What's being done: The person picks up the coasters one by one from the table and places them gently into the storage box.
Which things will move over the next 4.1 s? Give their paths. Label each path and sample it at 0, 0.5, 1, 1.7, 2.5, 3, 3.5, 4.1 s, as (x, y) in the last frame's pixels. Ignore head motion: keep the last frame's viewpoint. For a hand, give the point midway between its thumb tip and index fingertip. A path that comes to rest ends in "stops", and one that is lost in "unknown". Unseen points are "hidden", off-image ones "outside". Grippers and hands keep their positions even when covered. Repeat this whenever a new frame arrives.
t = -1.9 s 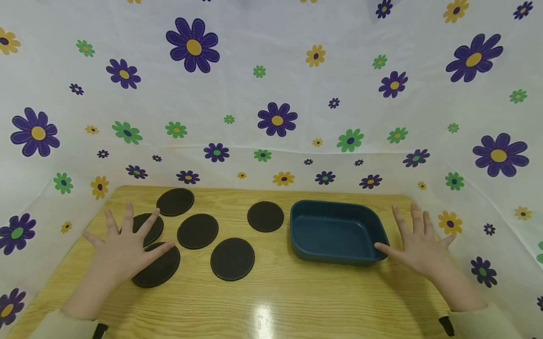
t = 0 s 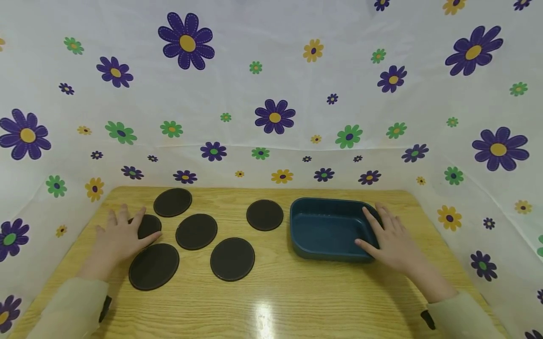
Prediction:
round black coaster: (143, 229) (143, 229) (143, 229) (143, 228) (167, 222) (190, 217) (216, 215) (251, 214)
left hand: (159, 219) (162, 222) (159, 222) (159, 223) (185, 218) (206, 214) (232, 215) (266, 215)

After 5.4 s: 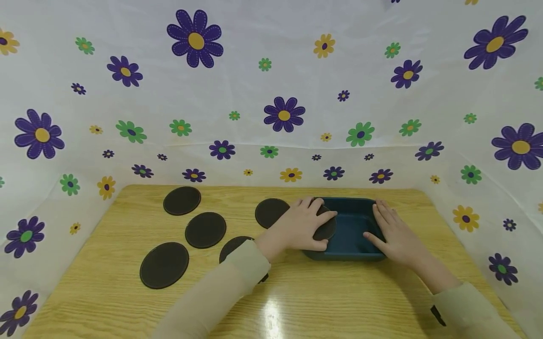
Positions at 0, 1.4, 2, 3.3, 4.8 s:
round black coaster: (318, 223) (323, 236) stops
left hand: (331, 225) (328, 222) (304, 213) (290, 216) (288, 213)

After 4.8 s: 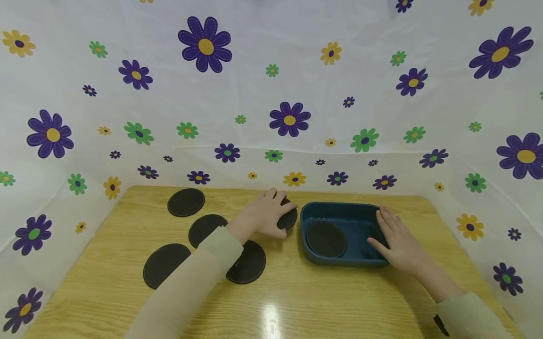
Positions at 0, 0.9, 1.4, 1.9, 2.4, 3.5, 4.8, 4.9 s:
round black coaster: (281, 215) (316, 221) (329, 230) (332, 234) (326, 237) stops
left hand: (292, 217) (327, 226) (341, 234) (345, 235) (342, 234) (317, 236) (272, 254) (270, 256)

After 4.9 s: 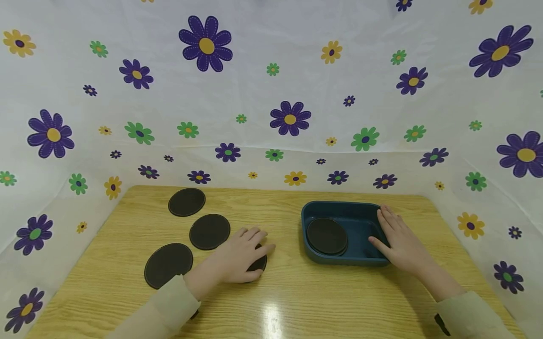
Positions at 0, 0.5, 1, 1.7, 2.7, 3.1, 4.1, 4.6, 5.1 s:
round black coaster: (246, 261) (246, 259) (246, 260) (251, 251) (280, 232) (293, 229) (323, 229) (328, 230) (331, 233)
left hand: (271, 255) (266, 264) (264, 263) (267, 253) (295, 236) (307, 232) (336, 233) (342, 232) (345, 234)

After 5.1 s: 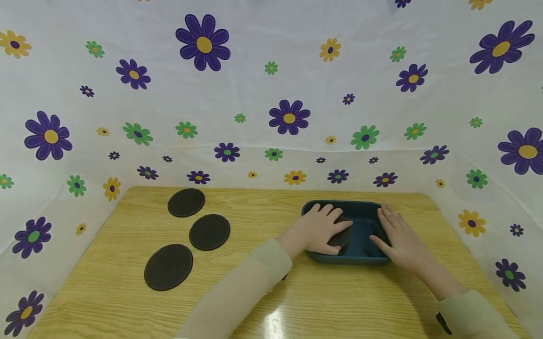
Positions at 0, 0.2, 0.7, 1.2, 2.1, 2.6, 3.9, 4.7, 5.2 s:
left hand: (346, 234) (344, 233) (338, 232) (326, 229) (282, 220) (258, 219) (234, 230) stops

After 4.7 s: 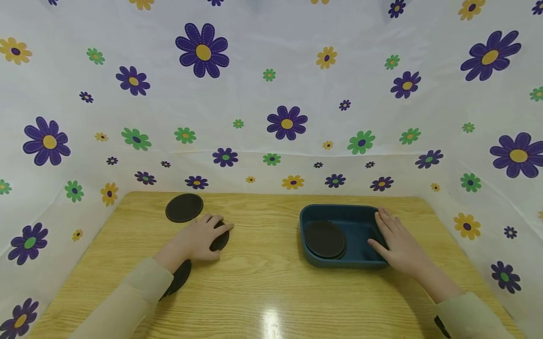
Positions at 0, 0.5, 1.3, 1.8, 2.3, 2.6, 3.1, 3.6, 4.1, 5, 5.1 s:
round black coaster: (210, 235) (212, 233) (222, 228) (242, 225) (261, 224) (272, 224) (291, 226) (309, 229) (324, 233) (330, 238) (330, 237)
left hand: (229, 235) (230, 235) (239, 229) (258, 227) (276, 227) (286, 227) (304, 230) (321, 234) (336, 237) (346, 238) (345, 237)

